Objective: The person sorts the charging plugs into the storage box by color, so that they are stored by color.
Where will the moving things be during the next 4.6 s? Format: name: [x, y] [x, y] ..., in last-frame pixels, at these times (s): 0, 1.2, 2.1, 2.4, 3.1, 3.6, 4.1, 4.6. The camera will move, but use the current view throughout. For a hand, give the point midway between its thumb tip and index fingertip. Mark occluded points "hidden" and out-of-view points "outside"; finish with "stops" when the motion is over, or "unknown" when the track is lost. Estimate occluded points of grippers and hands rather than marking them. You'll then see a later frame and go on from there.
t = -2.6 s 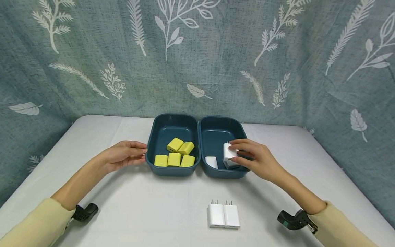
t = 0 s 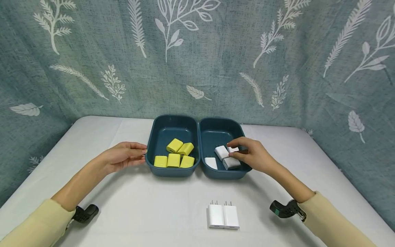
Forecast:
white charging plug: [231, 216] [231, 216] [231, 216] [230, 217] [230, 213] [230, 201] [229, 181] [225, 157]
right hand: [232, 149] [242, 181] [240, 216] [237, 217] [237, 212] [239, 202] [238, 183] [233, 160]

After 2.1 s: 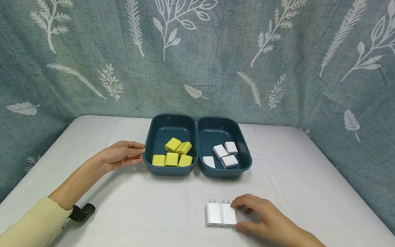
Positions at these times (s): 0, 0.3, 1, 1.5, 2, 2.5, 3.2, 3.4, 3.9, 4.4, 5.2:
white charging plug: [228, 215] [228, 215] [228, 211] [228, 199] [227, 179] [222, 156] [211, 141] [209, 141] [206, 143] [208, 149] [208, 149]
right hand: [237, 214] [234, 215] [234, 210] [236, 200] [235, 181] [230, 159] [217, 142] [215, 141] [213, 142] [215, 139] [219, 148]

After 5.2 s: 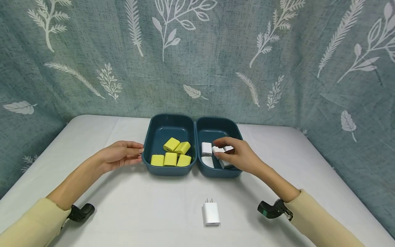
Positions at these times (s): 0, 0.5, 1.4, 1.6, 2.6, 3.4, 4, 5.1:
white charging plug: [211, 213] [211, 213] [211, 213] [211, 213] [211, 214] [220, 199] [230, 167] [232, 132]
right hand: [218, 148] [223, 162] [223, 201] [220, 207] [216, 211] [226, 196] [236, 166] [236, 132]

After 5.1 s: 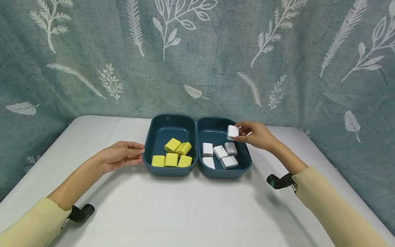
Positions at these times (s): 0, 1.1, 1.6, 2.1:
white charging plug: [233, 132] [227, 127] [220, 135] [220, 135]

